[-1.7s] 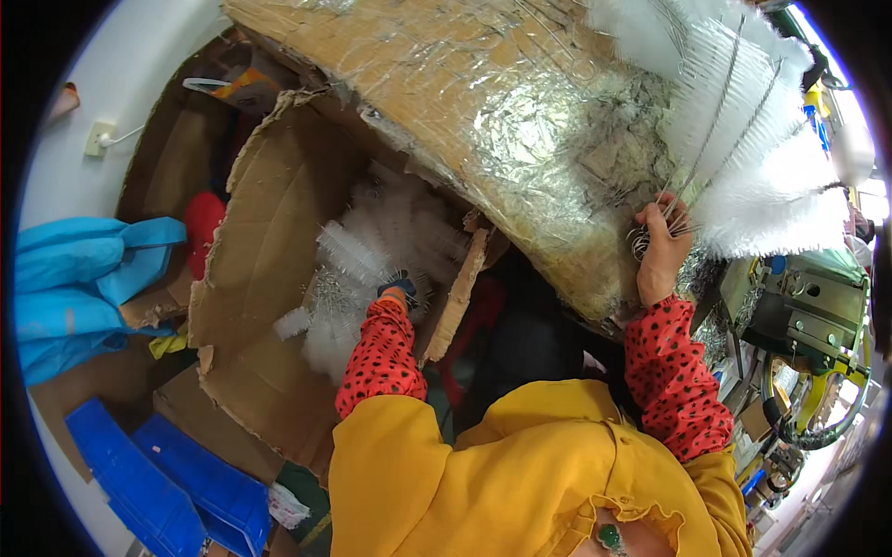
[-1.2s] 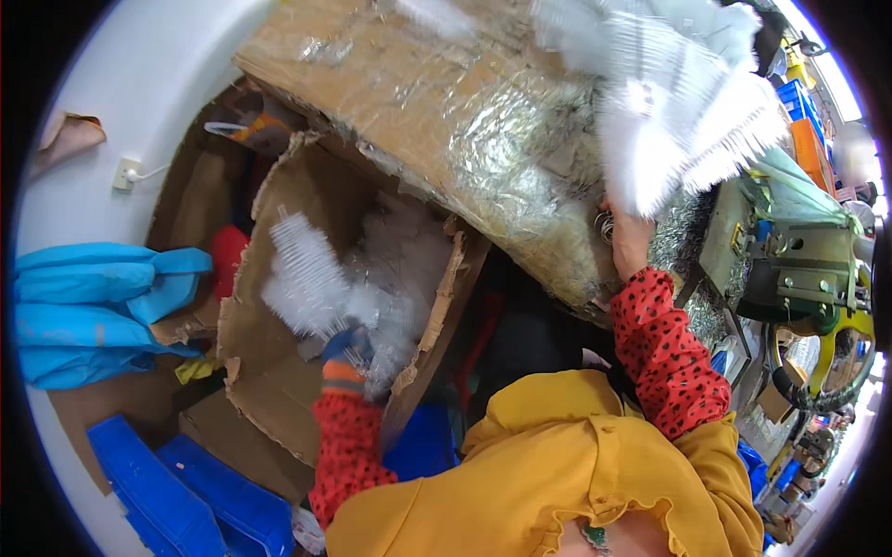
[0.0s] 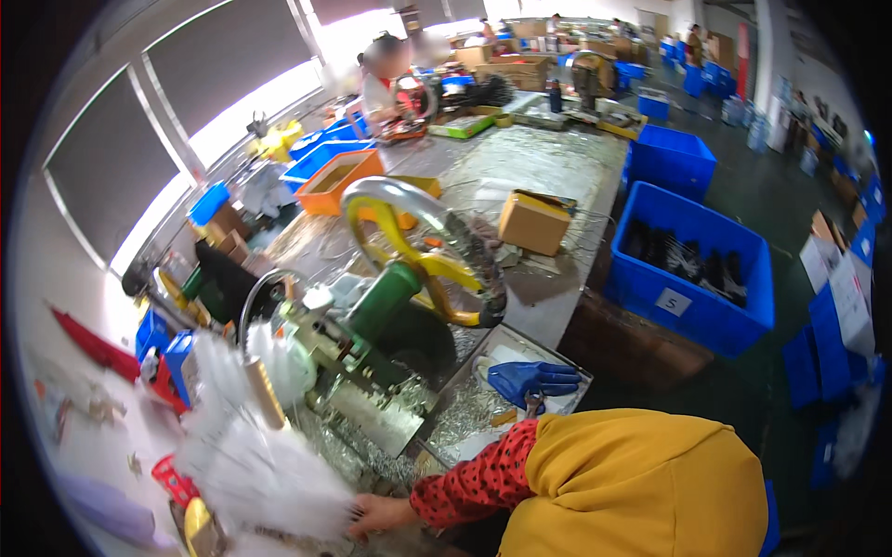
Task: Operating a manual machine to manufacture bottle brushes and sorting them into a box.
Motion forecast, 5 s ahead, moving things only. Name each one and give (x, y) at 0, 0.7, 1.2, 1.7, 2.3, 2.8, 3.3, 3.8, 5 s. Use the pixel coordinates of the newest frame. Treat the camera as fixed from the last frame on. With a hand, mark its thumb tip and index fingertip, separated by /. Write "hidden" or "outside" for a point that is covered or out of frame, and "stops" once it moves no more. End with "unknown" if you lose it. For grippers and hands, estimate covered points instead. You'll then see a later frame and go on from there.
large bunch of white bottle brushes: (272, 487) (308, 474) hidden hidden (286, 511) (279, 526) (367, 519) (303, 541) (372, 535)
left hand: (406, 436)/(395, 430) (405, 418)/(385, 407) (399, 431)/(372, 418) (395, 445)/(361, 431) (380, 490)/(337, 479) (373, 553)/(327, 555) (437, 552)/(421, 523) (314, 542)/(299, 532) outside
right hand: (358, 534)/(352, 526) (388, 550)/(404, 541) outside/(419, 552) outside (367, 530)/(337, 503) (368, 535)/(348, 518) outside outside/(297, 510) (329, 471)/(341, 479)

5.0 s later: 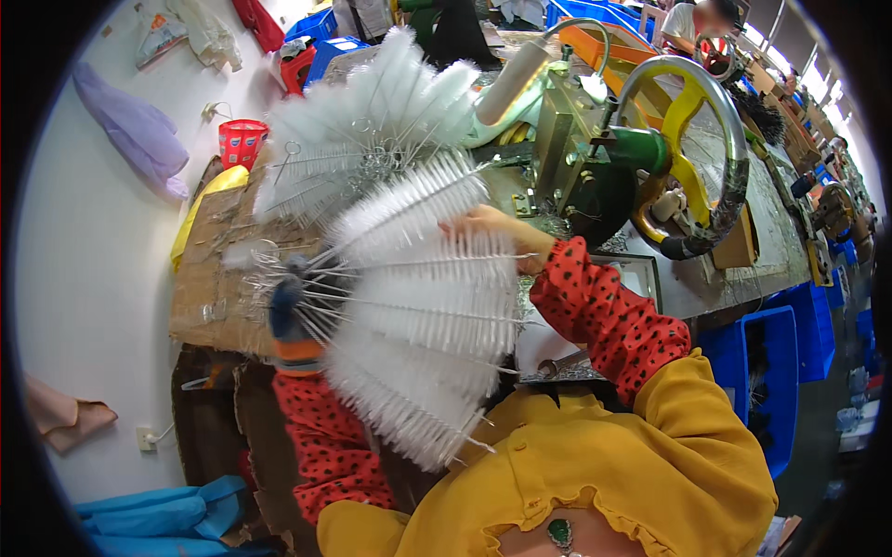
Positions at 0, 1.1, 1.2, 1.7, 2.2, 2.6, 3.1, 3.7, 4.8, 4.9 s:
large bunch of white bottle brushes: (411, 309) (414, 303) (413, 307) (429, 300) (424, 326) (446, 305) (451, 277) (450, 275) (442, 268) (441, 268)
left hand: (280, 287)/(295, 257) (335, 282)/(351, 267) (327, 296)/(337, 275) (343, 270)/(354, 262) (350, 262)/(360, 256) (375, 251)/(390, 241) (386, 214)/(401, 209) (389, 210)/(404, 205) (378, 206)/(392, 197) (375, 206)/(389, 196)
right hand: (442, 221)/(435, 239) (416, 268)/(410, 221) (445, 220)/(458, 170) (488, 241)/(506, 176) (399, 287)/(393, 246) (688, 191)/(722, 164) (716, 170)/(737, 155) (719, 128)/(725, 124) (721, 157)/(732, 154) (724, 148)/(734, 144)

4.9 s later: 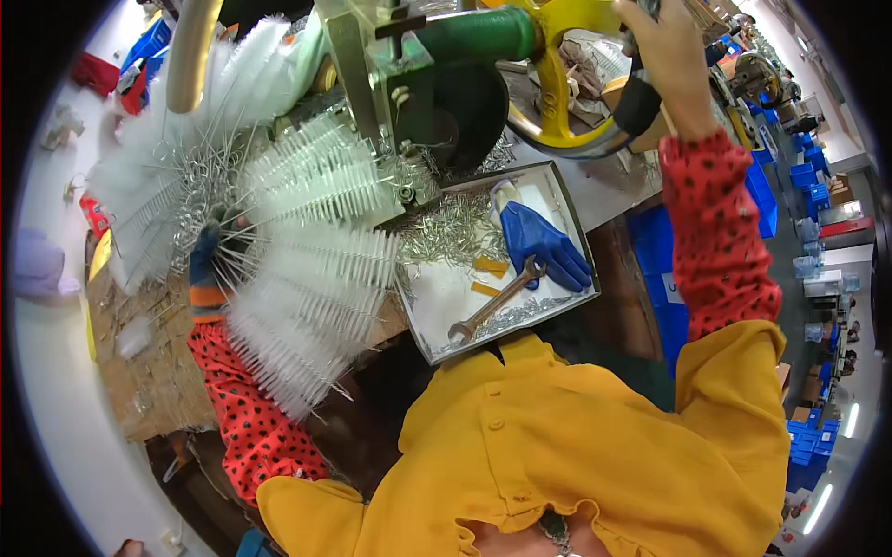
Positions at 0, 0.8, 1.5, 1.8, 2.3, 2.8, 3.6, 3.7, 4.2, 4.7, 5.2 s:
large bunch of white bottle brushes: (307, 258) (309, 257) (304, 249) (307, 250) (303, 264) (296, 253) (314, 260) (306, 255) (309, 244) (312, 241) (312, 234)
yellow machine handwheel: (571, 35) (583, 36) (574, 36) (578, 29) (552, 41) (553, 33) (554, 43) (556, 42) (561, 38) (548, 44) (550, 36)
left hand: (210, 228)/(222, 206) (208, 229)/(218, 208) (207, 217)/(214, 203) (210, 212)/(227, 197) (215, 228)/(224, 219) (201, 243)/(208, 237) (219, 256)/(234, 233) (221, 257)/(237, 235) (225, 243)/(234, 231) (226, 236)/(236, 223) (229, 218)/(239, 210)
right hand: (630, 14)/(643, 9) (617, 30)/(637, 22) outside (624, 55)/(657, 47) (602, 51)/(623, 37) (608, 32)/(621, 22) (579, 112)/(616, 100) (579, 116)/(611, 103) outside outside (600, 30)/(621, 24)

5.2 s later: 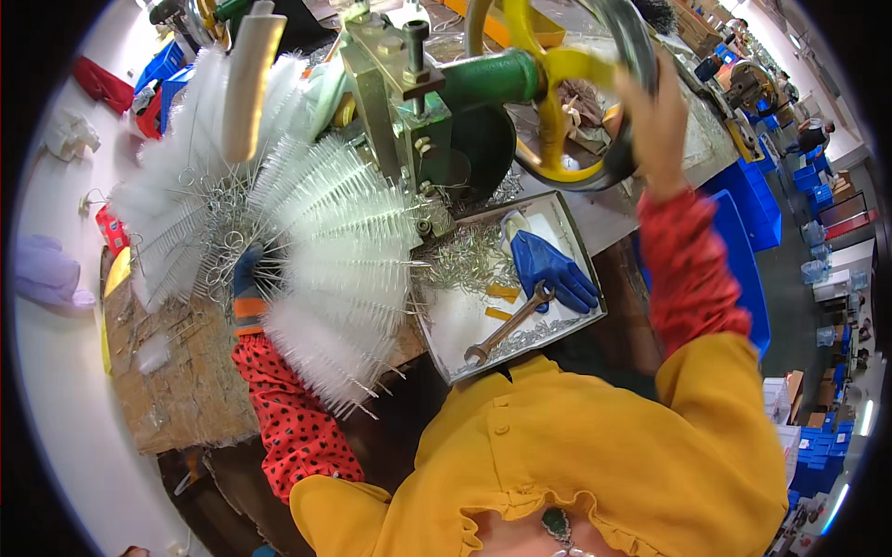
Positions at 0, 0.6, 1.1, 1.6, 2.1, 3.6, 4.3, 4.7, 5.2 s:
large bunch of white bottle brushes: (332, 265) (332, 261) (327, 259) (324, 267) (292, 261) (334, 270) (331, 268) (332, 266) (319, 264)
left hand: (250, 247)/(260, 239) (254, 249)/(266, 238) (250, 255)/(262, 238) (250, 259)/(260, 247) (275, 215)/(285, 208) (256, 258)/(264, 253) (251, 256)/(260, 247) (254, 256)/(261, 245) (238, 267)/(246, 250)
right hand: (608, 68)/(628, 58) outside/(577, 4) outside outside (575, 135)/(623, 106) outside (610, 73)/(622, 61) outside (611, 97)/(627, 80)

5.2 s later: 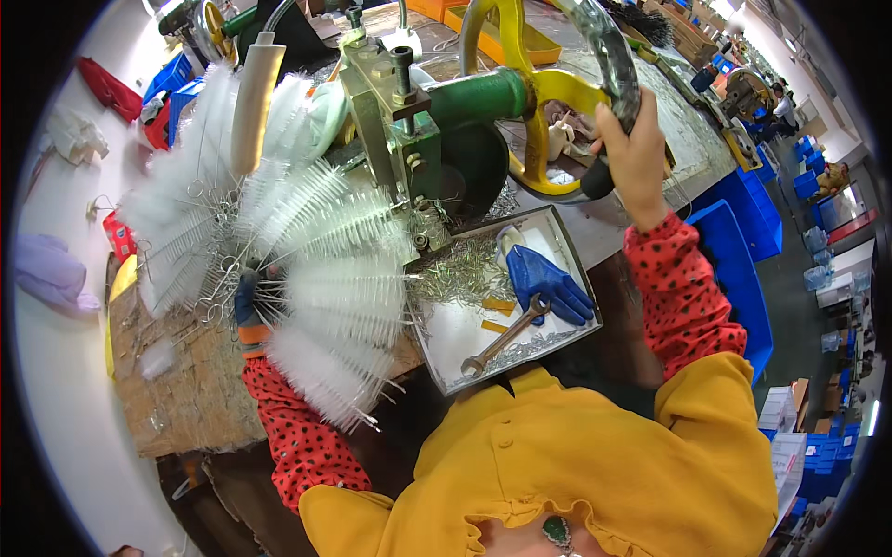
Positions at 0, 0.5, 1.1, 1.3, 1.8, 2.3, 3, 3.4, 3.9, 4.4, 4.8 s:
large bunch of white bottle brushes: (323, 278) (325, 272) (325, 283) (325, 274) (321, 251) (323, 258) (320, 257) (320, 250) stops
left hand: (244, 276)/(254, 261) (247, 263)/(248, 254) (252, 252)/(273, 248) (244, 247)/(256, 251) (238, 233)/(250, 238) (246, 230)/(263, 231) (246, 256)/(263, 250) (247, 246)/(261, 242) (245, 235)/(256, 230) (243, 234)/(250, 235) (246, 237)/(252, 240)
right hand: (598, 114)/(613, 97) (557, 13)/(564, 15) (595, 132)/(610, 120) (600, 87)/(611, 79) (578, 18)/(588, 37) (583, 144)/(607, 131) (565, 15)/(561, 14) (567, 21)/(569, 17) (595, 106)/(620, 94) (580, 37)/(592, 28) (598, 91)/(613, 81)

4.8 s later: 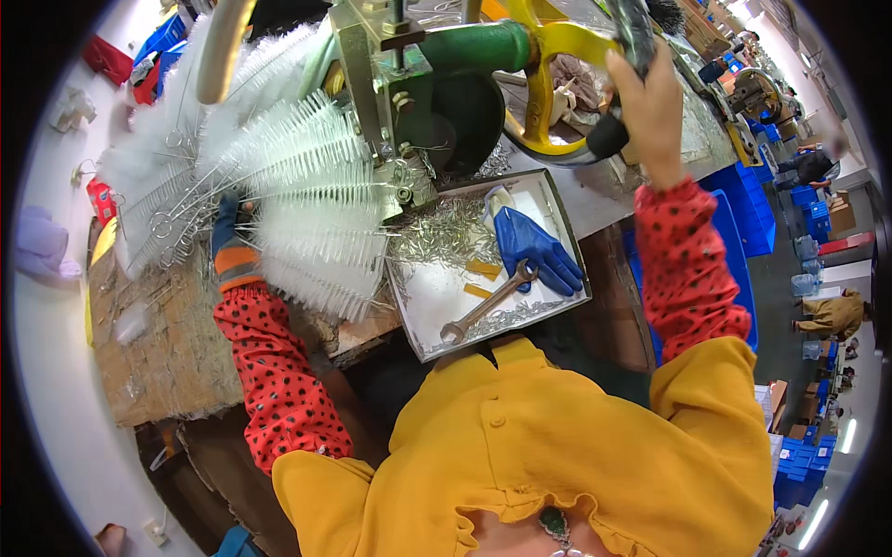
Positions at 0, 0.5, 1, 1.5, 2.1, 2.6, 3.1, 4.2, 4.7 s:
large bunch of white bottle brushes: (302, 202) (302, 204) (297, 200) (297, 185) (305, 192) (299, 197) (303, 187) (291, 179) (291, 178)
left hand: (227, 191)/(233, 194) (228, 189)/(233, 193) (223, 192)/(233, 191) (211, 189)/(223, 179) (229, 187)/(240, 176) (221, 214)/(229, 209) (226, 209)/(232, 202) (234, 186)/(220, 187) (235, 182)/(219, 181)
right hand: (608, 60)/(624, 54) outside (605, 83)/(626, 71) outside (591, 104)/(618, 93) (606, 7)/outside outside outside (608, 42)/(628, 41)

